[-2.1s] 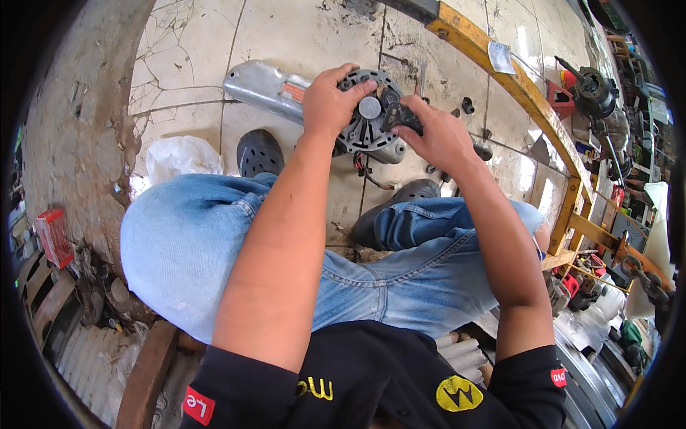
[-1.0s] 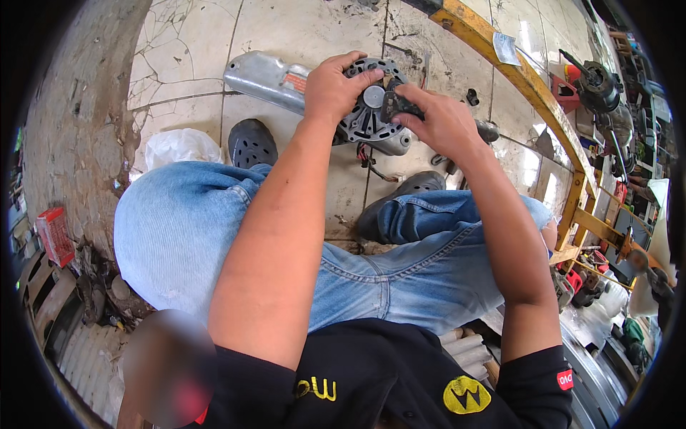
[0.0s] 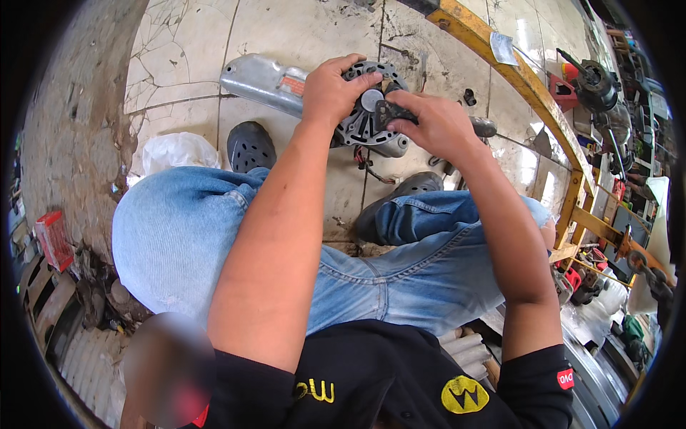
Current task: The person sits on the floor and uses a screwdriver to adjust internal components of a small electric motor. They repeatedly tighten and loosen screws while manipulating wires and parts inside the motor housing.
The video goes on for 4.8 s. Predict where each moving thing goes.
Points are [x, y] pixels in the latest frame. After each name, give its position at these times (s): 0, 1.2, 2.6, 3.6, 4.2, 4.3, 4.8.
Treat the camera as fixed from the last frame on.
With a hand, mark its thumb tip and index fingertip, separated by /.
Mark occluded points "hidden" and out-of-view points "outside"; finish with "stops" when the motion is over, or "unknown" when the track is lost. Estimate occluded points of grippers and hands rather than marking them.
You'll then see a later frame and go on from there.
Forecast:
dark flat metal tool with handle: [396, 114] [395, 113] [389, 114] [388, 112] [458, 94] [457, 90] [462, 103]
right hand: [391, 125]/[390, 99] [391, 123]/[386, 99] [391, 120]/[385, 98] [391, 116]/[367, 94] [389, 116]/[364, 105] [388, 115]/[363, 106] [394, 120]/[369, 107]

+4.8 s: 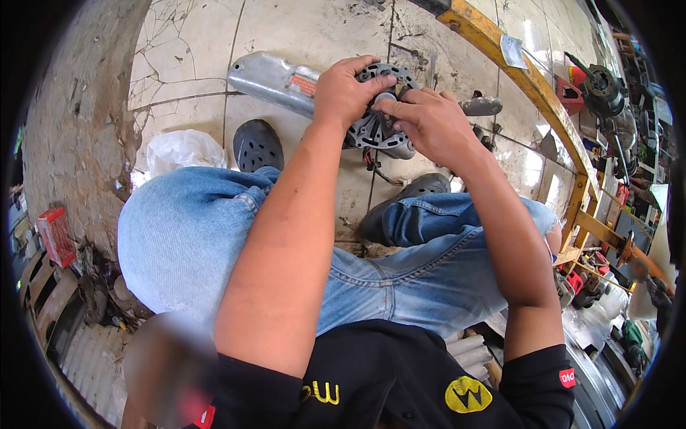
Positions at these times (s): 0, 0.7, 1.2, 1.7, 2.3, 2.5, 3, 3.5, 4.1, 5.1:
dark flat metal tool with handle: [472, 107] [477, 121] [480, 123] [482, 132] [481, 136] [483, 143] [481, 136] [481, 135] [480, 124] [484, 130]
left hand: [394, 81]/[371, 63] [374, 80]/[363, 68] [376, 83]/[364, 71] [375, 79]/[363, 68] [376, 83]/[363, 71] [376, 79]/[362, 67] [377, 84]/[364, 71] stops
right hand: [403, 123]/[378, 110] [403, 120]/[382, 104] [405, 126]/[383, 108] [405, 124]/[386, 102] [405, 128]/[385, 105] [410, 123]/[393, 96] [406, 129]/[386, 103] stops

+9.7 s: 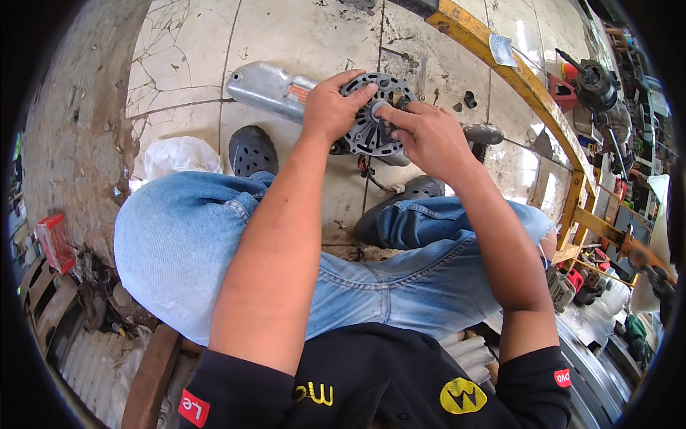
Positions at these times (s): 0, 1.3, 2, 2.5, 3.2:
dark flat metal tool with handle: [475, 133] [463, 102] [423, 110] [427, 112] [433, 105]
left hand: [374, 89]/[361, 77] [344, 101]/[332, 72] [366, 138]/[326, 80] [368, 148]/[321, 81] [370, 155]/[333, 81]
right hand: [400, 132]/[380, 114] [458, 104]/[464, 101] [423, 118]/[418, 101] [421, 111]/[412, 83] [435, 117]/[423, 86]

